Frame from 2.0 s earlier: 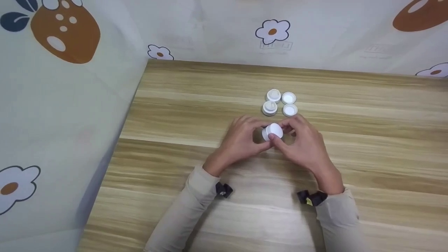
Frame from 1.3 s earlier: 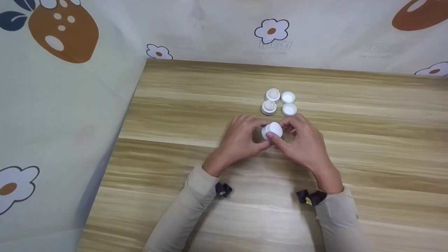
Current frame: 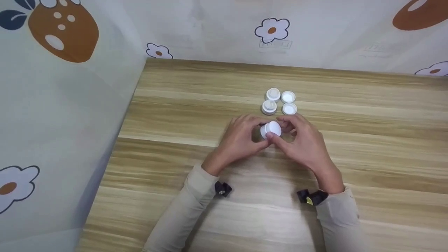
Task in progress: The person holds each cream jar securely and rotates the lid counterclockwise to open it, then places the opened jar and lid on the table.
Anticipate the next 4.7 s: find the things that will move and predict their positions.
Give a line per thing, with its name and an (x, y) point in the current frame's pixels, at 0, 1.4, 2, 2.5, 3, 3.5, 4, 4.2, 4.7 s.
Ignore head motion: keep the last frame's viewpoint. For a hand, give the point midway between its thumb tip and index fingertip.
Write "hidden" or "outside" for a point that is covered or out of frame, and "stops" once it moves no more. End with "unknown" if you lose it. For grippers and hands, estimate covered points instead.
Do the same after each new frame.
white round jar lid: (274, 129) (275, 130) (275, 130) (277, 127) (286, 126) (289, 132) stops
right hand: (270, 130) (270, 133) (270, 135) (272, 131) (282, 128) (286, 136) stops

